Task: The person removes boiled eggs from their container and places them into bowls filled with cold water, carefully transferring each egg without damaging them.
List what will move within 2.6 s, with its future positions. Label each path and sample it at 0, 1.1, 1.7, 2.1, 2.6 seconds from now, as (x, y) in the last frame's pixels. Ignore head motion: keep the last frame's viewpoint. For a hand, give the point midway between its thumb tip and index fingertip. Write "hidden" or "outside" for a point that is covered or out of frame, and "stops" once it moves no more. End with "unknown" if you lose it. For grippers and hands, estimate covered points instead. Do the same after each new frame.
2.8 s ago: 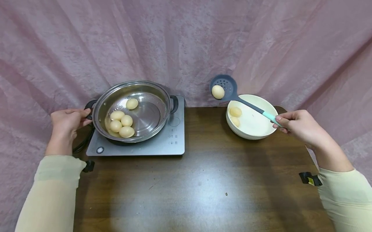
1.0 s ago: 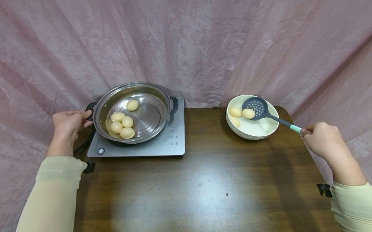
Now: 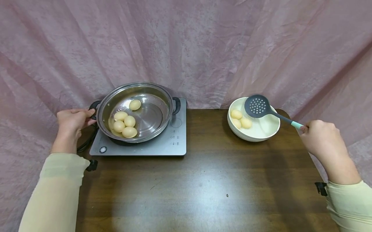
gray slotted spoon with mint handle: (271, 112) (255, 109) (231, 100) (202, 93) (174, 104)
right hand: (301, 132) (286, 127) (267, 117) (239, 110) (209, 117)

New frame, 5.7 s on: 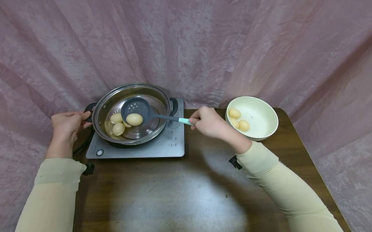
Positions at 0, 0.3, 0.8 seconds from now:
gray slotted spoon with mint handle: (153, 115) (155, 116) (166, 109)
pale boiled egg: (134, 119) (136, 119) (145, 111)
right hand: (188, 123) (190, 123) (198, 119)

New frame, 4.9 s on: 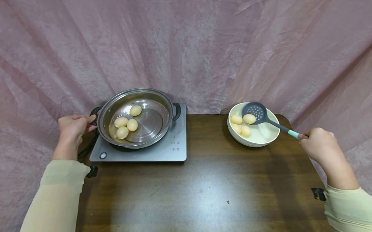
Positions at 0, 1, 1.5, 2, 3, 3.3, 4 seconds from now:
gray slotted spoon with mint handle: (269, 121) (271, 118) (273, 116) (271, 116) (235, 112) (220, 105) (175, 104)
pale boiled egg: (249, 119) (252, 120) (246, 126) stops
right hand: (296, 138) (300, 136) (301, 136) (301, 136) (271, 128) (257, 121) (207, 118)

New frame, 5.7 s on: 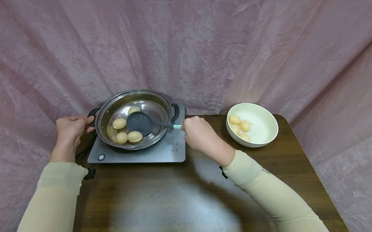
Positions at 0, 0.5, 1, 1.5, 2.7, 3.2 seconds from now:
gray slotted spoon with mint handle: (156, 125) (155, 128) (152, 133) (150, 134) (159, 119) (175, 112)
pale boiled egg: (135, 137) (130, 142) (131, 142) (128, 140) (137, 122) (152, 112)
right hand: (182, 130) (184, 132) (183, 135) (182, 136) (192, 125) (208, 123)

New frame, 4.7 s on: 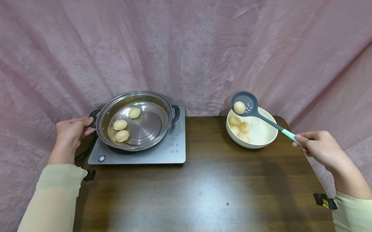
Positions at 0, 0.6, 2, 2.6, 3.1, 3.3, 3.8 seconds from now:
gray slotted spoon with mint handle: (258, 115) (268, 122) (272, 117) (264, 118) (242, 116) (232, 115) (214, 109)
pale boiled egg: (239, 108) (247, 114) (244, 123) stops
right hand: (291, 138) (295, 142) (301, 140) (294, 138) (276, 135) (268, 133) (249, 126)

